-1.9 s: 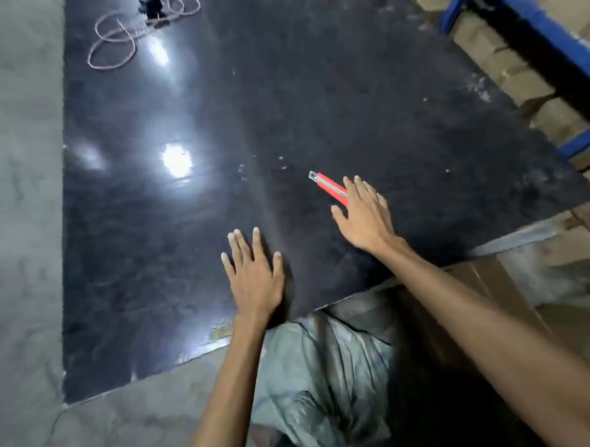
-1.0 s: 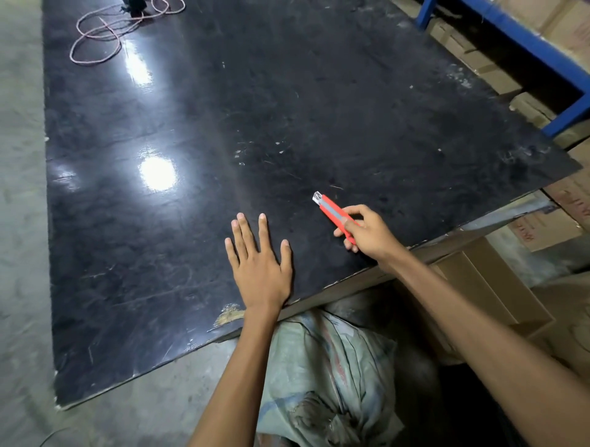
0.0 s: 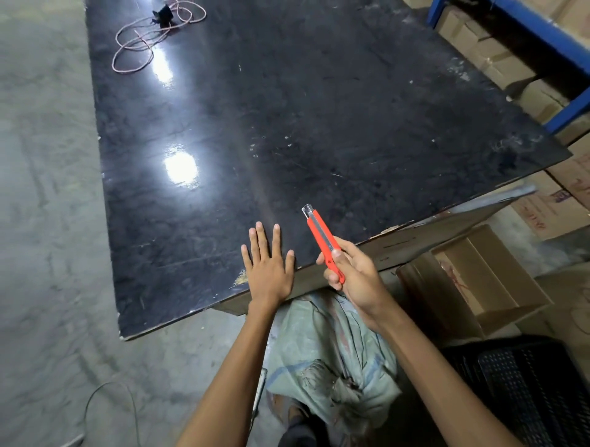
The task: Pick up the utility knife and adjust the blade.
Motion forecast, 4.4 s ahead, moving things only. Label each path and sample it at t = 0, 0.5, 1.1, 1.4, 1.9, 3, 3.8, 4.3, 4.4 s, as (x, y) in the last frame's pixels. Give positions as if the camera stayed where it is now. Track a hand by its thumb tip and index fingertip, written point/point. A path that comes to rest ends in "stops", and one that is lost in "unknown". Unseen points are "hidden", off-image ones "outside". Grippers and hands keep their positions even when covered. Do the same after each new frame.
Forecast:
red utility knife: (324, 243) (360, 353) (403, 428) (390, 404) (384, 384) (376, 387) (358, 401) stops
left hand: (289, 249)/(273, 224) (285, 330)/(264, 301) (351, 424)/(338, 404) (352, 385)/(346, 369) (354, 372)/(350, 363) (358, 387)/(357, 374) (352, 384)/(363, 389) stops
right hand: (334, 249)/(322, 239) (370, 360)/(359, 344) (404, 439)/(400, 426) (390, 409)/(391, 403) (381, 387)/(391, 386) (385, 390)/(386, 385) (362, 411)/(372, 414) (357, 414)/(364, 413) (357, 415)/(364, 409)

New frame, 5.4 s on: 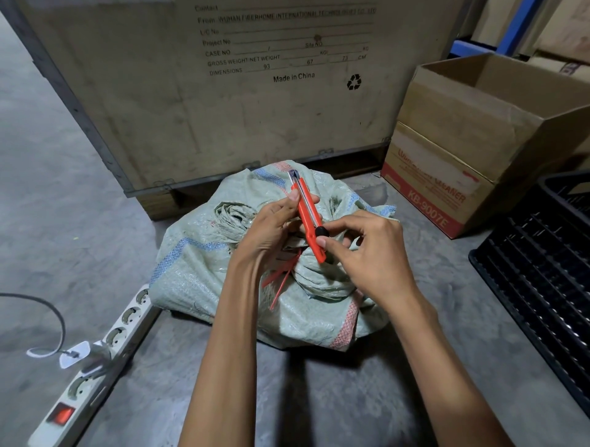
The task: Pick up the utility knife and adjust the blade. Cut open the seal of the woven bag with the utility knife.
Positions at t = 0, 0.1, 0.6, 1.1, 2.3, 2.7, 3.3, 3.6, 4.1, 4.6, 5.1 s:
red utility knife: (308, 216) (309, 215) (316, 218) (319, 223) (324, 218) (351, 203) (349, 213) (372, 202) (410, 149) (443, 77) (409, 79)
pale green woven bag: (272, 258) (272, 258) (272, 258) (272, 258) (272, 258) (272, 258) (278, 251) (281, 247) (283, 241) (294, 246) (294, 240)
left hand: (301, 188)/(322, 203) (297, 189)/(320, 202) (307, 196)/(325, 201) (312, 202)/(323, 217) (319, 211)/(328, 218) (312, 188)/(320, 195) (282, 233)/(246, 264) (301, 188)/(235, 175) (295, 175)/(293, 172) (337, 130)/(320, 124) (336, 98)/(318, 112)
right hand: (317, 238)/(322, 223) (317, 237)/(322, 222) (321, 233)/(326, 217) (322, 227)/(327, 217) (334, 214)/(353, 240) (357, 201)/(350, 219) (348, 217)/(356, 227) (369, 204)/(374, 216) (403, 169)/(418, 179) (457, 60)/(411, 106) (418, 72)/(421, 135)

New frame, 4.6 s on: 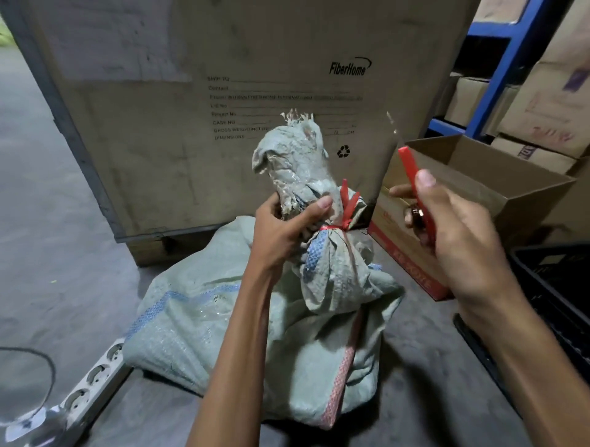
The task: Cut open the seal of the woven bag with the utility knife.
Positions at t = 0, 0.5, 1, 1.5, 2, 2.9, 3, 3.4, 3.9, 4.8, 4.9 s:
red utility knife: (415, 180) (386, 180) (360, 262) (374, 271) (374, 272) (376, 274) (378, 274) (444, 207) (440, 213) (472, 268) (472, 267)
pale green woven bag: (281, 304) (275, 294) (263, 306) (271, 305) (267, 307) (265, 310) (266, 309) (264, 312) (266, 313) (266, 320) (266, 321)
left hand: (326, 206)/(312, 197) (326, 181)/(310, 189) (324, 199)/(313, 199) (331, 204)/(320, 203) (328, 197)/(318, 196) (322, 200)/(307, 224) (323, 199)/(312, 224) (328, 222)/(325, 245) (376, 251)/(360, 248) (360, 238)/(363, 243) (364, 238)/(365, 244)
right hand: (425, 171)/(390, 197) (393, 178)/(398, 224) (363, 265)/(382, 294) (378, 275)/(402, 296) (378, 273)/(394, 301) (363, 281)/(393, 282) (361, 279)/(389, 284) (426, 208)/(430, 242) (421, 220)/(431, 227) (449, 273)/(457, 238) (448, 274)/(456, 240)

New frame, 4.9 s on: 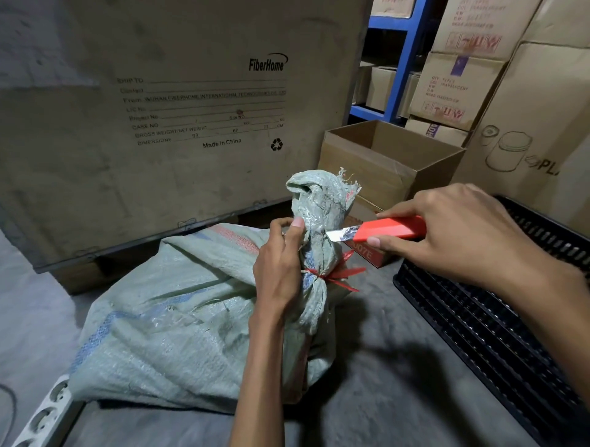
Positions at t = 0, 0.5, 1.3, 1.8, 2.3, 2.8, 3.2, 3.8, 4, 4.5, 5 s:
red utility knife: (382, 229) (385, 235) (443, 185) (381, 242) (374, 227) (407, 207) (387, 232) (386, 240) (374, 246) (371, 244) (371, 255)
left hand: (297, 220)/(302, 226) (317, 226)/(304, 224) (287, 218)/(251, 252) (316, 225)/(268, 258) (309, 219)/(268, 255) (285, 215)/(281, 240) (314, 220)/(289, 253) (312, 222)/(267, 253) (302, 222)/(283, 245) (304, 219)/(308, 245) (300, 236)/(305, 254)
right hand: (363, 238)/(370, 210) (365, 242)/(375, 211) (432, 185)/(431, 174) (360, 253)/(372, 226) (354, 233)/(374, 209) (390, 208)/(401, 204) (370, 240)/(381, 225) (365, 252)/(374, 231) (356, 256)/(363, 237) (350, 254)/(360, 235) (352, 265)/(355, 250)

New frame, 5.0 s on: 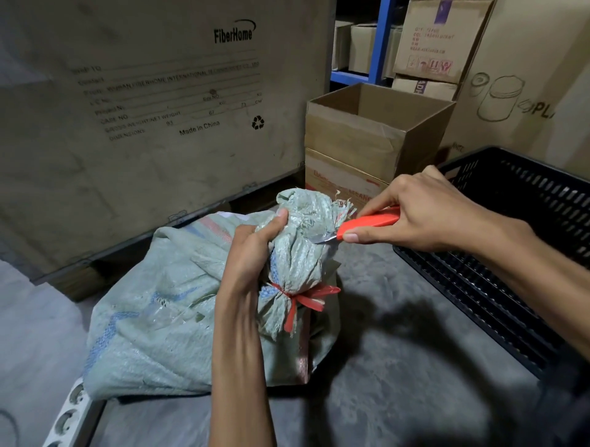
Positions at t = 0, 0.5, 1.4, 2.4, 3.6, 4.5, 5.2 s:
red utility knife: (362, 224) (377, 203) (410, 190) (331, 172) (295, 251) stops
left hand: (289, 214)/(298, 232) (300, 206)/(291, 242) (307, 197)/(267, 242) (252, 204)/(273, 217) (195, 180)/(211, 209) (197, 185)/(214, 204) (201, 193)/(215, 204)
right hand: (343, 237)/(347, 221) (353, 223)/(365, 194) (384, 196)/(399, 188) (295, 220)/(319, 213) (299, 262)/(323, 255) (293, 260)/(313, 246) (289, 266)/(316, 253)

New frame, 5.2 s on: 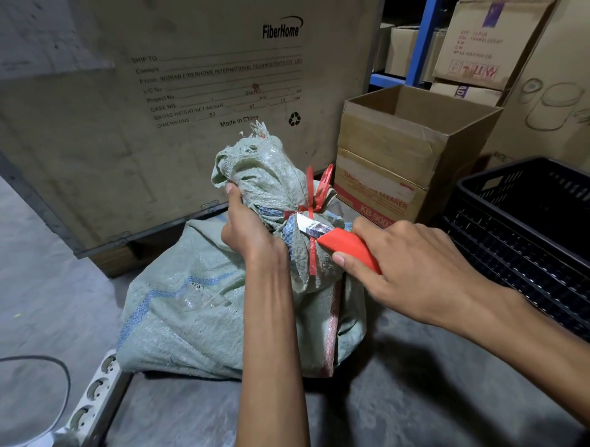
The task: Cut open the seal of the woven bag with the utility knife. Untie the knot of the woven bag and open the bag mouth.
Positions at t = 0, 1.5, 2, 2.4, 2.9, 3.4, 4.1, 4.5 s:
red utility knife: (341, 242) (328, 210) (388, 165) (402, 277) (406, 383) hidden hidden hidden
pale green woven bag: (242, 288) (239, 291) (245, 289) (241, 299) (255, 298) (279, 246) (302, 163) (284, 202)
left hand: (243, 181)/(255, 193) (280, 232)/(292, 236) (276, 192)/(284, 212) (290, 211)/(277, 245) (303, 211)/(290, 236) (257, 26)/(277, 36) (316, 49)/(317, 51) (363, 85)/(307, 68)
right hand: (333, 257)/(359, 247) (316, 214)/(342, 224) (363, 189)/(394, 172) (392, 283)/(411, 276) (397, 315)/(406, 316) (328, 49)/(302, 112) outside (328, 2)/(340, 63)

